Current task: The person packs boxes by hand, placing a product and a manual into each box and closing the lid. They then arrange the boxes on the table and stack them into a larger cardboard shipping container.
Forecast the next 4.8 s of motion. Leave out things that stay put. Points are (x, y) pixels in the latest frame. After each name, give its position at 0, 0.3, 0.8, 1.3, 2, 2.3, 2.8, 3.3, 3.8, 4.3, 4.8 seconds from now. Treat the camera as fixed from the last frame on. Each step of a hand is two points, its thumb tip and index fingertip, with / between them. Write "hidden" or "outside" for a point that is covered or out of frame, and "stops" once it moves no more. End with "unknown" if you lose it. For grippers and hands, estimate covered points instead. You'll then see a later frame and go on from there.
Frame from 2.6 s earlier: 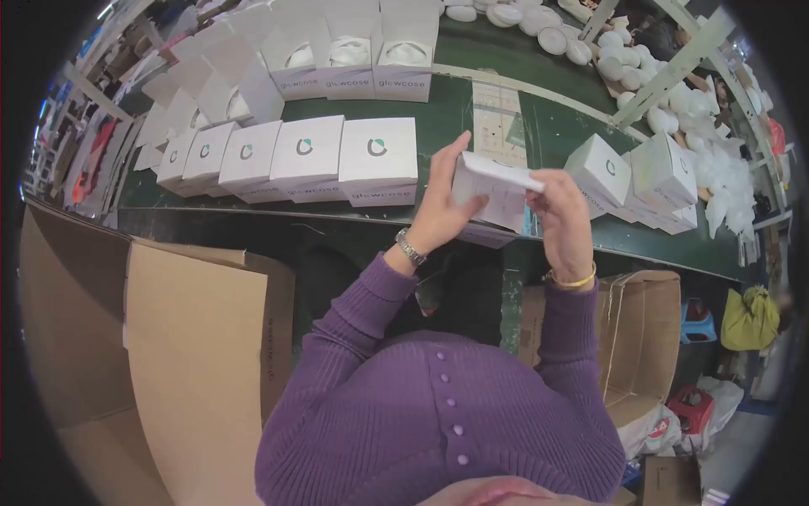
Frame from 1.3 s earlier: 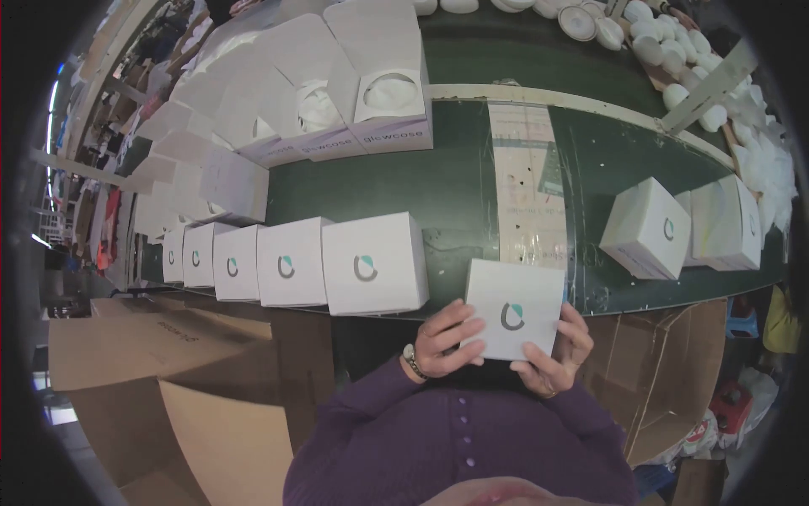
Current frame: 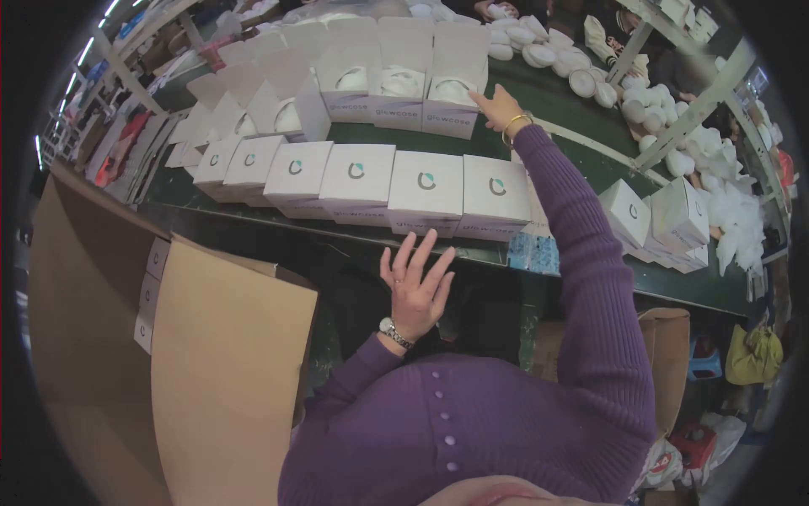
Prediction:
white glowcose box: (451, 104) (491, 115) (593, 226) (572, 257) (577, 246) (576, 248) (582, 253) (577, 252) (569, 247) (553, 227) (558, 208)
left hand: (448, 269)/(452, 249) (430, 287)/(438, 275) (487, 297)/(501, 280) (563, 244)/(578, 212) (577, 267)/(591, 241) (569, 269)/(574, 243) (567, 269)/(574, 243) (553, 269)/(551, 241) (551, 272)/(553, 261) (342, 201)/(280, 200) (292, 195)/(269, 203)
right hand: (467, 92)/(495, 88) (522, 103)/(525, 116) (637, 245)/(629, 264) (598, 269)/(610, 251) (585, 274)/(592, 255) (595, 259)/(594, 248) (602, 253)/(599, 246) (574, 271)/(594, 256) (560, 284)/(579, 268) (555, 259)/(575, 239) (541, 237)/(570, 208)

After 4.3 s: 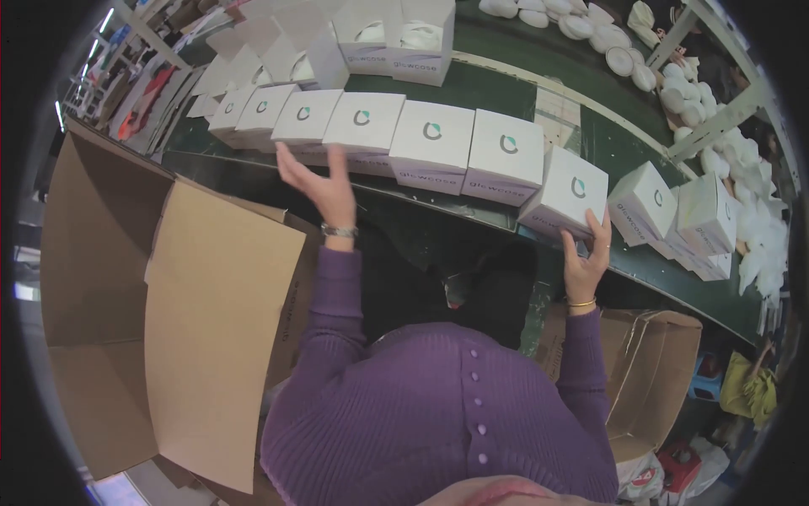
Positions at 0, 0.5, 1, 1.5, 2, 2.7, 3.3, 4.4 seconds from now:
white glowcose box: (504, 157) (504, 157) (562, 123) (625, 131) (632, 132) stops
white glowcose box: (431, 144) (431, 144) (497, 128) (578, 118) (591, 115) stops
white glowcose box: (363, 130) (363, 130) (427, 131) (520, 99) (540, 92) stops
white glowcose box: (307, 124) (304, 124) (360, 137) (465, 85) (484, 72) stops
white glowcose box: (566, 196) (574, 177) (606, 123) (658, 139) (664, 145) (666, 151) stops
white glowcose box: (420, 51) (420, 51) (420, 51) (420, 51) (435, 40) (418, 52) (431, 132) (442, 178)
left hand: (343, 146)/(282, 144) (299, 141)/(279, 149) (380, 169)/(333, 163) (472, 119)/(432, 93) (439, 70)/(444, 54) (411, 69)/(414, 75) (399, 154)/(409, 156) (438, 173)/(397, 121)
right hand: (566, 232)/(589, 213) (553, 206)/(588, 179) (594, 148)/(606, 119) (653, 156)/(657, 139) (662, 160)/(669, 149) (474, 113)/(466, 83) (450, 123)/(481, 84) (490, 142)/(488, 140)

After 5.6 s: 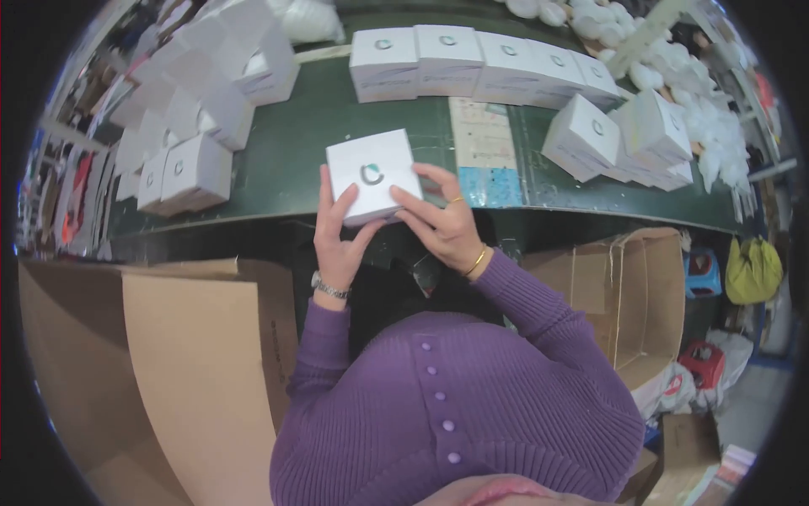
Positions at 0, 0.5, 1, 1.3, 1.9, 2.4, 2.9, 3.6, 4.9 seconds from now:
white glowcose box: (373, 177) (457, 127) (474, 136) (534, 119) stops
white glowcose box: (268, 76) (268, 76) (268, 76) (268, 76) (264, 65) (346, 156) (361, 171) (360, 165) (364, 163)
left hand: (377, 220)/(358, 190) (445, 148)/(433, 107) (455, 174)/(450, 139) (490, 141)/(512, 102) (274, 64)/(276, 70) (377, 164)/(377, 173) (297, 151)/(319, 113) (348, 152)/(313, 116) (378, 207)/(339, 160)
right hand: (405, 208)/(393, 190) (496, 197)/(504, 174) (483, 180)/(513, 150) (527, 170)/(567, 151) (465, 219)/(467, 194) (404, 211)/(409, 172) (400, 154)/(399, 124) (403, 72)/(382, 74) (392, 202)/(388, 167)

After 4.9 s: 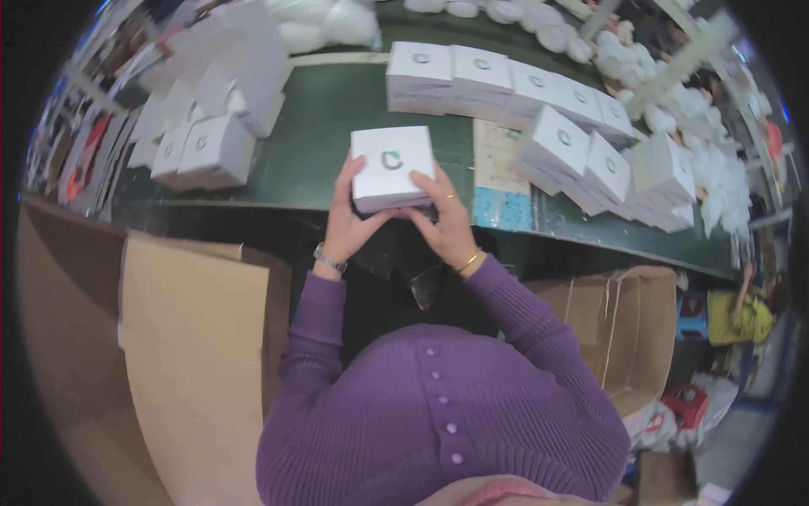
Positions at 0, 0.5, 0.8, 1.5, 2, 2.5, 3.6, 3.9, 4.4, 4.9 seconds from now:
white glowcose box: (393, 168) (599, 135) (624, 139) stops
white glowcose box: (253, 106) (253, 106) (253, 106) (260, 95) (424, 165) (421, 179) (419, 176) (421, 176) (434, 165) (457, 131)
left hand: (398, 213)/(368, 162) (564, 163)/(582, 122) (561, 155)/(585, 123) (264, 79)/(274, 89) (430, 192)/(428, 167) (399, 134)/(414, 103) (373, 166)/(393, 153) (400, 210)/(396, 178) (416, 205)/(410, 164) (441, 161)/(436, 123)
right hand: (411, 210)/(414, 175) (585, 183)/(618, 170) (608, 185)/(625, 166) (526, 211)/(529, 193) (445, 198)/(481, 155) (435, 199)/(426, 179) (426, 195)/(440, 167) (428, 203)/(436, 182) (453, 191)/(450, 173) (487, 202)/(490, 181)

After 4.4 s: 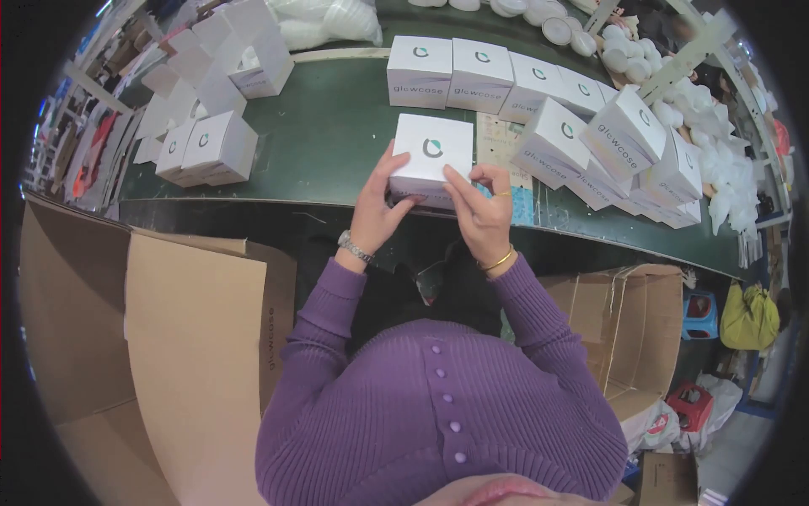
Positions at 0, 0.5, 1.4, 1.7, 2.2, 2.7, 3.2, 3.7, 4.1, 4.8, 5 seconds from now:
white glowcose box: (432, 158) (457, 124) (490, 112) stops
white glowcose box: (260, 71) (260, 71) (260, 71) (258, 64) (356, 116) (410, 166) (409, 162) (412, 162) (412, 162) (415, 163) (443, 146)
left hand: (416, 198)/(408, 157) (441, 155)/(435, 116) (346, 60)/(335, 51) (273, 53)/(260, 57) (382, 121)/(385, 138) (362, 139)/(378, 101) (404, 153)/(352, 105) (399, 162)/(389, 132) (387, 191)/(388, 161) (404, 205)/(375, 159) (426, 195)/(390, 144)
right hand: (451, 185)/(448, 166) (487, 195)/(490, 174) (481, 189)/(480, 181) (478, 189)/(477, 182) (472, 195)/(474, 185) (446, 150)/(452, 120) (444, 154)/(430, 158) (430, 163)/(426, 147) (421, 182)/(430, 152) (426, 203)/(430, 174) (453, 195)/(465, 172)

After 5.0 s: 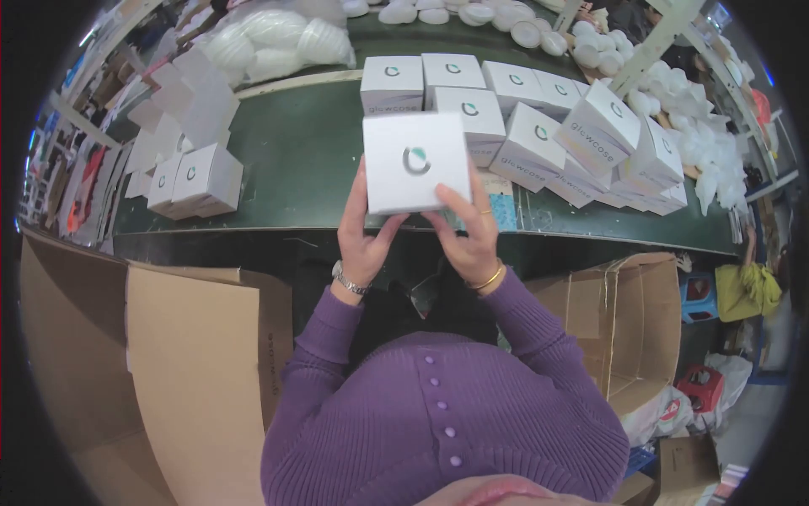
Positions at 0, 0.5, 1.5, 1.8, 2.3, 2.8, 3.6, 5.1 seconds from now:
white glowcose box: (416, 163) (542, 107) stops
white glowcose box: (196, 137) (196, 137) (200, 131) (280, 124) (382, 184) (374, 190) (384, 184) (385, 175)
left hand: (405, 211)/(366, 166) (500, 136)/(504, 89) (207, 123)/(207, 120) (278, 109)/(286, 126) (332, 159)/(355, 132) (351, 157)/(356, 123) (363, 173)/(371, 161) (391, 216)/(329, 149)
right hand: (431, 209)/(438, 186) (529, 156)/(553, 129) (441, 205)/(437, 196) (438, 207)/(434, 196) (408, 186)/(425, 147) (397, 200)/(386, 174) (407, 196)/(408, 159) (435, 200)/(447, 165)

